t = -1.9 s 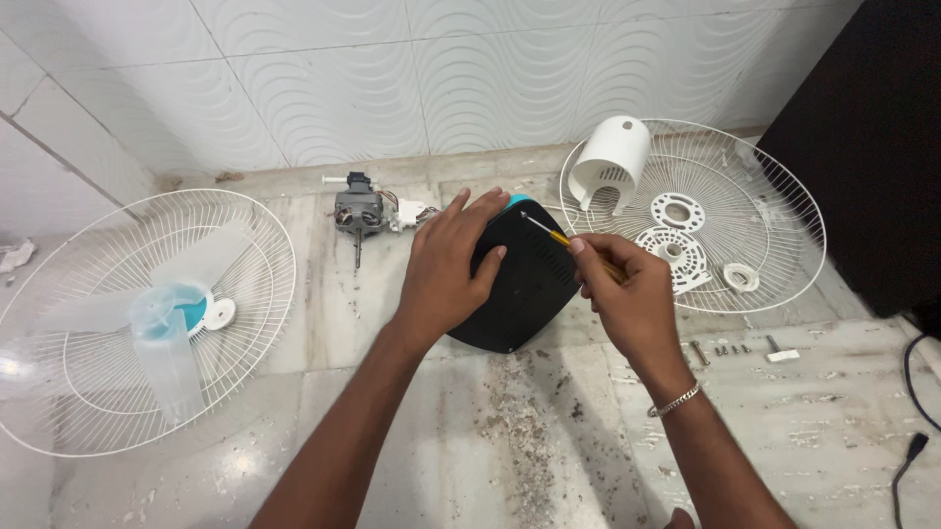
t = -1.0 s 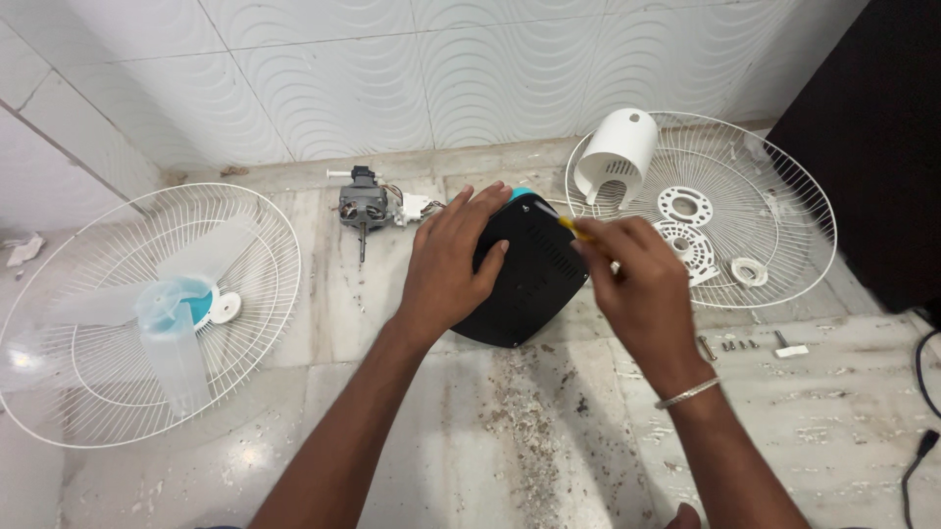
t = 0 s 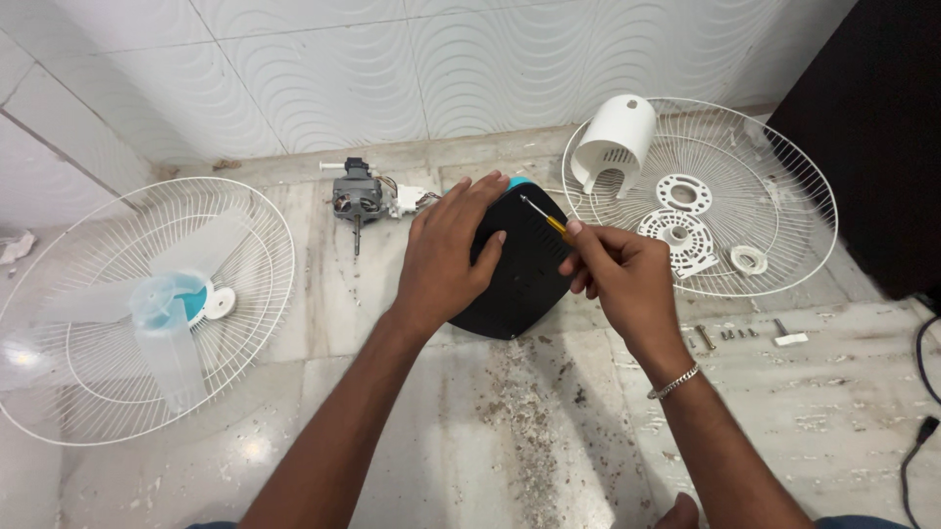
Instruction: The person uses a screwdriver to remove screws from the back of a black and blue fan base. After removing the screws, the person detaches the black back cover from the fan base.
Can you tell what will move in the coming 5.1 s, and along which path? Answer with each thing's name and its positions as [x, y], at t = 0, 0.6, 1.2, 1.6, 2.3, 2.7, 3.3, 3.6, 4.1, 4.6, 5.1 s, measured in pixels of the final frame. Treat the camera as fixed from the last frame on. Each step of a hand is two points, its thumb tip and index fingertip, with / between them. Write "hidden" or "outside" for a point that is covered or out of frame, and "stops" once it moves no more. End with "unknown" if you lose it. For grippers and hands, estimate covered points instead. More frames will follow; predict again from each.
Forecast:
yellow-handled screwdriver: [569, 234] [568, 228] [564, 235] [656, 273] [590, 360] stops
small silver screw: [522, 198] [522, 198] [522, 198] [522, 198] [522, 198] [522, 198] [522, 198] [522, 198] [520, 204] [547, 199] [578, 202]
right hand: [574, 227]/[561, 240] [568, 241]/[568, 220] [571, 231]/[560, 238] [644, 253]/[654, 252] [596, 339]/[610, 330] [599, 266]/[621, 272] [541, 224]/[546, 198] [523, 216]/[534, 198] [523, 210]/[531, 205] [549, 208]/[558, 193] [585, 202]/[587, 193]

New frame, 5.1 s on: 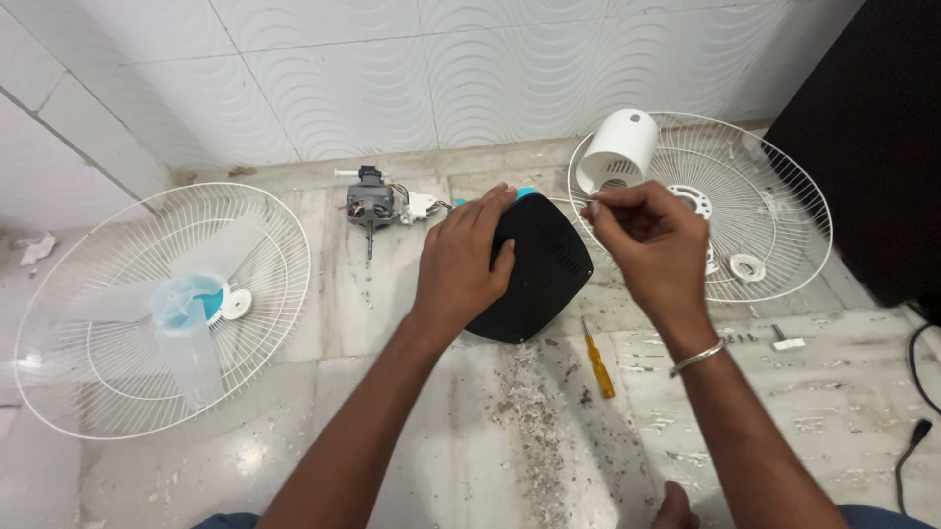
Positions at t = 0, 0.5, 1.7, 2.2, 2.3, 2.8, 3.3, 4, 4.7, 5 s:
black and blue fan base: [526, 266] [528, 265] [531, 264] [531, 264] [531, 264] [528, 265] [528, 264] [529, 260] [544, 258] [540, 251]
yellow-handled screwdriver: [597, 361] [597, 361] [597, 361] [597, 361] [597, 361] [597, 361] [597, 361] [597, 361] [618, 328] [627, 321]
small silver screw: [588, 209] [663, 255] [684, 349] [686, 343] hidden hidden hidden hidden hidden hidden
left hand: [508, 246]/[511, 191] [512, 243]/[514, 188] [514, 241]/[515, 184] [512, 243]/[514, 187] [512, 243]/[514, 189] [520, 248]/[527, 182] [500, 279]/[460, 208] [522, 298]/[458, 239] [615, 218]/[579, 140] [592, 227]/[578, 175]
right hand: [594, 208]/[597, 200] [671, 261]/[672, 248] [686, 354]/[695, 348] [685, 352]/[694, 345] [690, 339]/[696, 333] [644, 321]/[651, 316] [601, 352]/[608, 326] [586, 361]/[599, 337] [617, 336]/[623, 320] [624, 327]/[629, 313]

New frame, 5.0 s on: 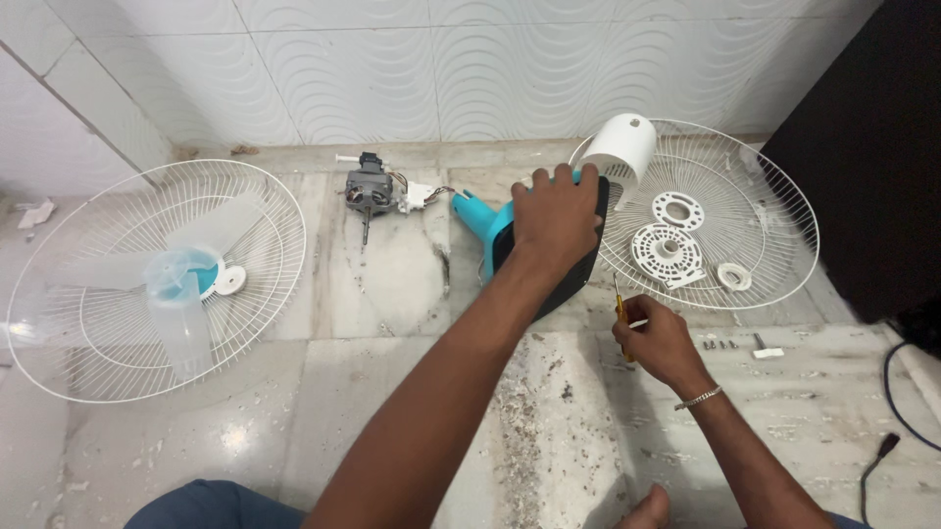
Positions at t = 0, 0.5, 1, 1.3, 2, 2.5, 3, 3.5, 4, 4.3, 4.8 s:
black and blue fan base: [541, 245] [491, 275] [470, 292] [477, 294] [470, 296] [466, 301] [465, 305] [468, 296] stops
yellow-handled screwdriver: [622, 319] [624, 316] [627, 313] [628, 312] [617, 300] [590, 277] [580, 280] [566, 265] [555, 271] stops
left hand: [594, 225]/[584, 173] [470, 242]/[467, 188] [404, 293]/[398, 256] [417, 300]/[404, 260] [536, 283]/[550, 244] [520, 270]/[522, 227] [500, 282]/[518, 235] [501, 267]/[516, 220] stops
right hand: [617, 326]/[623, 313] [619, 320]/[625, 305] [621, 319]/[630, 302] [622, 318]/[632, 302] [609, 306]/[619, 289] [583, 278]/[587, 258] [572, 288]/[576, 270] [561, 270]/[569, 257] [548, 276]/[552, 267] [553, 274]/[554, 269] [548, 270]/[551, 261]

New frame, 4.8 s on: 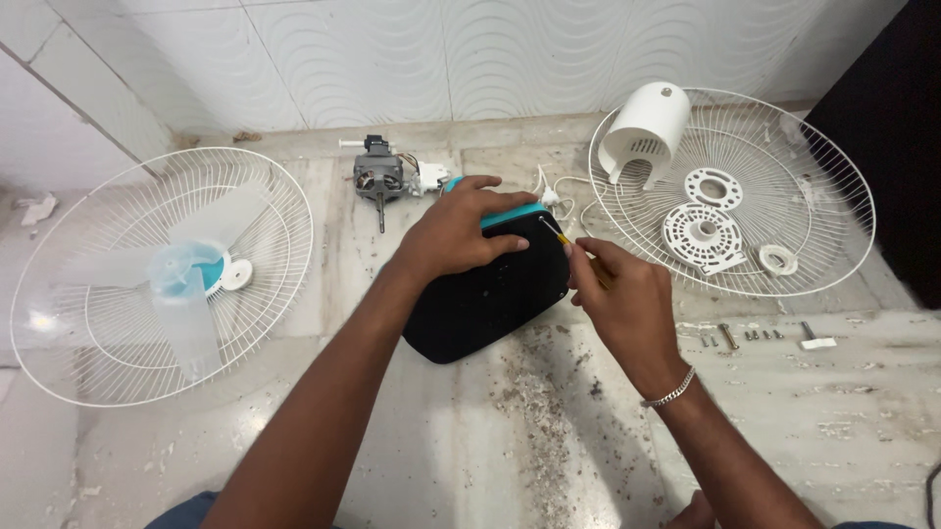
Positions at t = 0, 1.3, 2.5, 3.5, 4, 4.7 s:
right hand: [570, 252]/[572, 243] [568, 243]/[567, 256] [565, 247]/[576, 238] [560, 255]/[564, 263] stops

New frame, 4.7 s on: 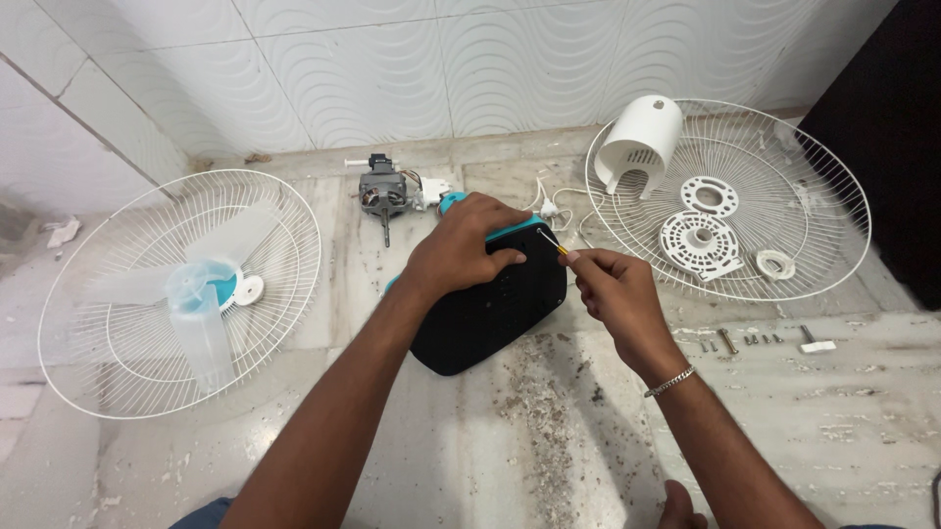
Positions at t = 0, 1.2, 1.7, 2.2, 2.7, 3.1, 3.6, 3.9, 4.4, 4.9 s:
yellow-handled screwdriver: [570, 257] [586, 243] [568, 256] [566, 252] [556, 259] [579, 250] [568, 255] [568, 255] [569, 255] [562, 262]
right hand: [572, 258]/[559, 265] [588, 241]/[582, 253] [568, 254]/[559, 269] [564, 253]/[556, 263] [551, 272]/[558, 253] [578, 246]/[573, 258] [569, 252]/[559, 276] [569, 252]/[561, 277] [568, 251]/[560, 270] [554, 266]/[560, 260]

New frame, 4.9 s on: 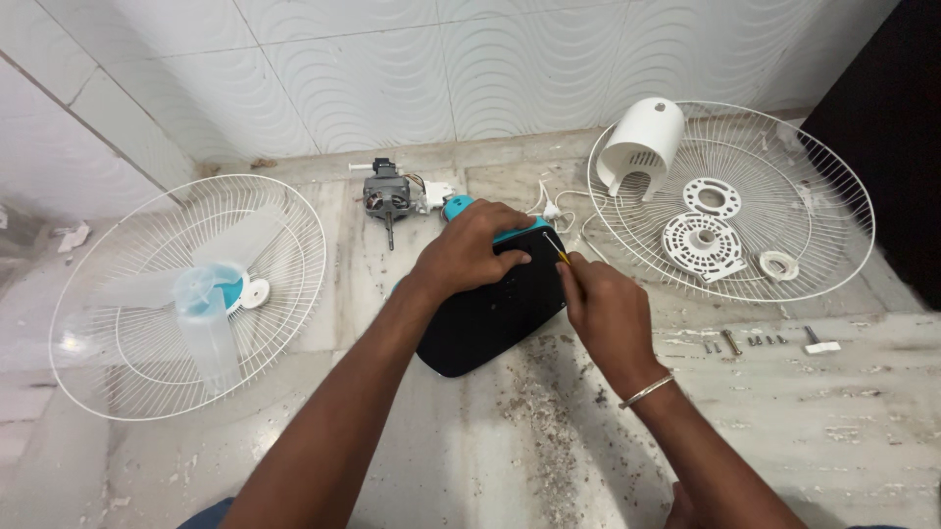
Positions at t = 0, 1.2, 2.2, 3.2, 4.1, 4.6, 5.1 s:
yellow-handled screwdriver: [568, 263] [572, 257] [568, 260] [572, 257] [575, 263] [586, 249] [576, 253]
right hand: [559, 267]/[566, 262] [572, 261]/[563, 275] [562, 267]/[565, 258] [572, 254]/[563, 270] [557, 266]/[569, 261] [584, 255]/[583, 253] [575, 255]/[573, 258]

